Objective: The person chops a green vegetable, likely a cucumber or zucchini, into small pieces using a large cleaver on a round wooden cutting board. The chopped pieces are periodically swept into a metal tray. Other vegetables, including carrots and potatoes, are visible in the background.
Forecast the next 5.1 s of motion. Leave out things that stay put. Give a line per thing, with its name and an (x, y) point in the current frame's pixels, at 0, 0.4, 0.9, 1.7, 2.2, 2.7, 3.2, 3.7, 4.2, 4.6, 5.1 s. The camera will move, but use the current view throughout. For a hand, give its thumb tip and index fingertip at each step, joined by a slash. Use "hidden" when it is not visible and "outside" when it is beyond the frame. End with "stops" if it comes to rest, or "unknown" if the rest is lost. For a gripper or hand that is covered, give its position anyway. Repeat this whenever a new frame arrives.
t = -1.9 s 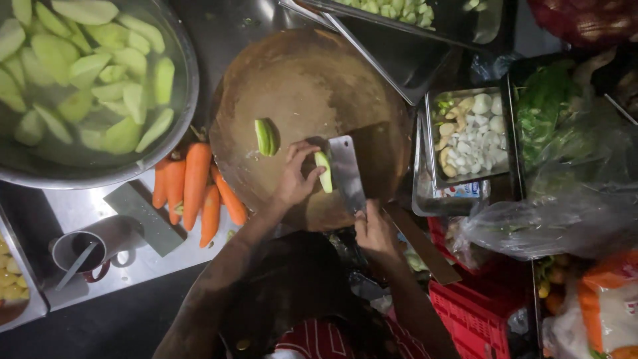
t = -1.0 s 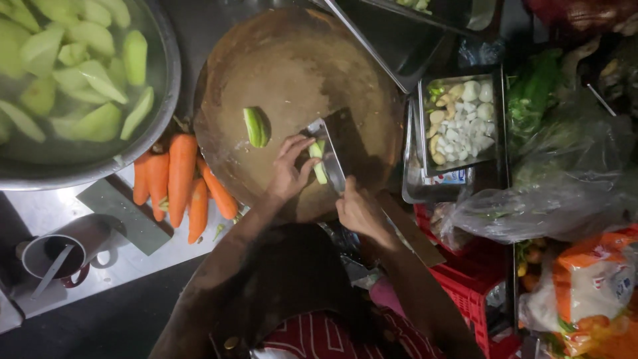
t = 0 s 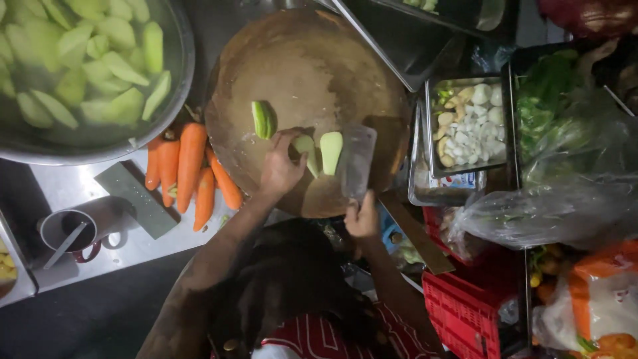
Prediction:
large steel cleaver: (357, 164) (352, 176) (330, 176) (337, 172) (335, 171) (333, 160) (329, 158) (319, 153) (323, 156) (313, 151) (318, 155)
pale green peeled vegetable: (317, 154) (329, 155) (304, 153) (306, 161) (307, 164) (306, 159) (304, 158) (305, 160) (306, 165) stops
left hand: (307, 153)/(299, 132) (330, 151)/(317, 134) (306, 152)/(294, 134) (315, 184)/(306, 138) (318, 186)/(307, 140) (307, 167)/(302, 150) (307, 166)/(302, 148) (306, 166)/(300, 150) (304, 165)/(300, 152) (302, 166)/(299, 154) (300, 164)/(299, 159)
right hand: (353, 200)/(357, 195) (356, 208)/(354, 218) (337, 214)/(342, 201) (340, 207)/(346, 197) (344, 206)/(347, 194) (350, 198)/(354, 189) (350, 197)/(354, 187) (334, 194)/(341, 179) (348, 195)/(352, 181) (333, 190)/(338, 171) (342, 194)/(346, 177)

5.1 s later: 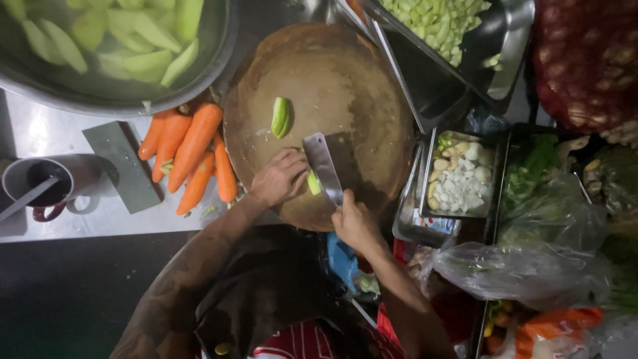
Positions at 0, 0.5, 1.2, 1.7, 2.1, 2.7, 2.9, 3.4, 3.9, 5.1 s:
large steel cleaver: (324, 169) (315, 161) (355, 169) (348, 166) (351, 170) (365, 175) (353, 181) (338, 182) (337, 181) (320, 163)
left hand: (309, 173)/(309, 168) (308, 172)/(306, 168) (306, 194)/(336, 167) (311, 192)/(317, 160) (327, 185)/(325, 151) (325, 172)/(322, 162) (316, 196)/(321, 159) (314, 191)/(317, 167) (313, 183)/(313, 171) (309, 189)/(311, 170)
right hand: (338, 212)/(345, 196) (323, 208)/(333, 189) (347, 209)/(354, 202) (335, 215)/(347, 196) (342, 221)/(354, 206) (353, 219)/(357, 207) (345, 225)/(350, 213) (335, 224)/(344, 212) (345, 224)/(351, 219) (325, 210)/(338, 193)

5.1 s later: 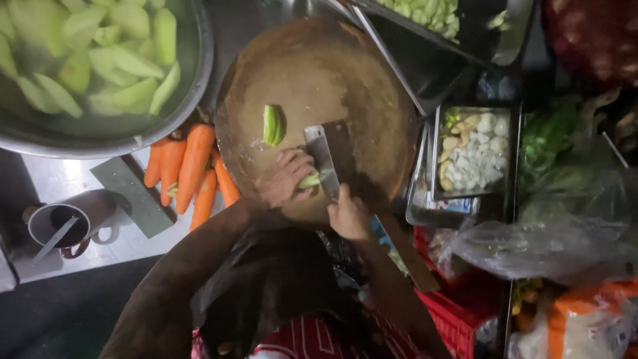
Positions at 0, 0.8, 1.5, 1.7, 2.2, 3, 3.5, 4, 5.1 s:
large steel cleaver: (322, 162) (314, 162) (327, 170) (338, 163) (338, 175) (319, 168) (324, 170) (318, 168) (334, 173)
left hand: (313, 190)/(312, 171) (307, 189)/(304, 175) (306, 190)/(301, 175) (307, 199)/(301, 177) (305, 200)/(290, 181) (307, 202)/(295, 159) (305, 185)/(300, 160) (303, 185)/(298, 158) (319, 178)/(315, 165)
right hand: (333, 208)/(344, 189) (326, 208)/(335, 189) (340, 213)/(348, 198) (343, 210)/(350, 204) (347, 216)/(349, 213) (336, 211)/(341, 196) (338, 212)/(344, 199) (328, 211)/(335, 195) (349, 217)/(354, 200)

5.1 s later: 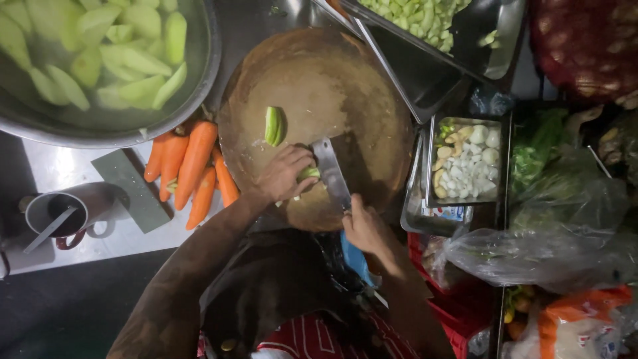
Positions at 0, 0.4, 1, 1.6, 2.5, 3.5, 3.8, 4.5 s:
large steel cleaver: (332, 175) (319, 161) (314, 159) (322, 166) (319, 168) (320, 168) (312, 168) (309, 166)
left hand: (317, 178)/(314, 166) (316, 181)/(313, 164) (310, 177)/(308, 169) (308, 177)/(306, 175) (304, 183)/(301, 179) (297, 194)/(294, 180) (295, 192)/(294, 183) (303, 186)/(298, 184)
right hand: (345, 218)/(350, 202) (328, 202)/(337, 186) (325, 208)/(334, 190) (339, 208)/(344, 192) (335, 209)/(340, 193) (336, 205)/(340, 195) (329, 206)/(335, 194) (322, 209)/(329, 193)

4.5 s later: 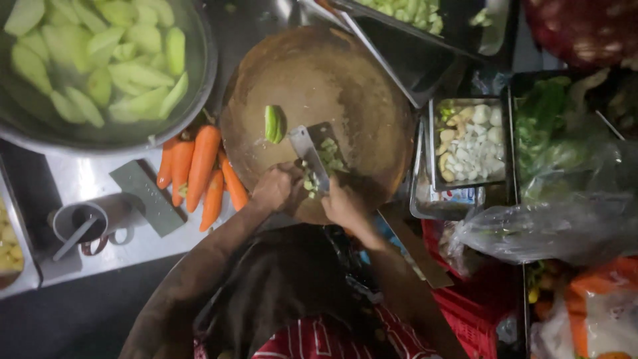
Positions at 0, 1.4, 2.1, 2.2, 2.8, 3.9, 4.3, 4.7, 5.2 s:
large steel cleaver: (310, 160) (344, 150) (359, 166) (367, 171) (352, 195) (315, 163) (353, 106) (401, 39) (497, 59)
pale green peeled vegetable: (318, 172) (315, 155) (321, 150) (321, 150) (323, 172) (322, 148) (367, 85) outside hidden
left hand: (306, 180)/(303, 179) (349, 211)/(352, 165) (315, 145)/(335, 163) (323, 153)/(330, 163) (309, 206)/(326, 146) (335, 159)/(337, 143) (384, 96)/(386, 73) outside (377, 15)/(375, 20)
right hand: (326, 199)/(333, 184) (350, 184)/(348, 181) (349, 200)/(358, 190) (362, 201)/(370, 194) (344, 229)/(351, 218) (315, 193)/(321, 181) (354, 146)/(363, 129) (405, 84)/(406, 70) (466, 110)/(478, 99)

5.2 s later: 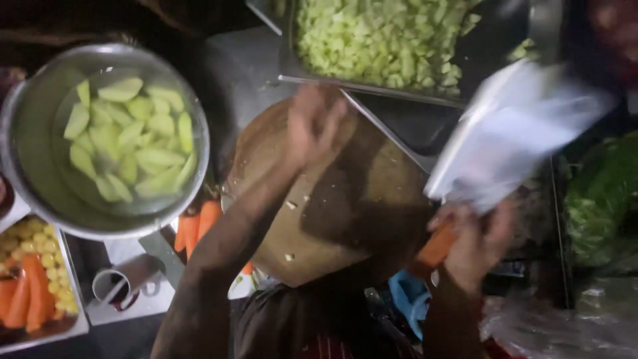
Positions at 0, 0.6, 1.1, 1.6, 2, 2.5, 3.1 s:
large steel cleaver: (503, 140) (390, 183) (363, 225) (358, 222) (356, 225) (364, 219) (363, 220)
left hand: (336, 108)/(336, 111) (300, 255)/(299, 222) (279, 256)/(290, 239) (269, 251)/(273, 245) (280, 241)/(277, 241) (397, 222)/(408, 178) (228, 247)/(210, 239)
right hand: (459, 205)/(482, 186) (391, 223)/(393, 216) (367, 258)/(373, 243) (363, 253)/(369, 238) (360, 256)/(362, 243) (368, 252)/(372, 237) (372, 250)/(376, 248)

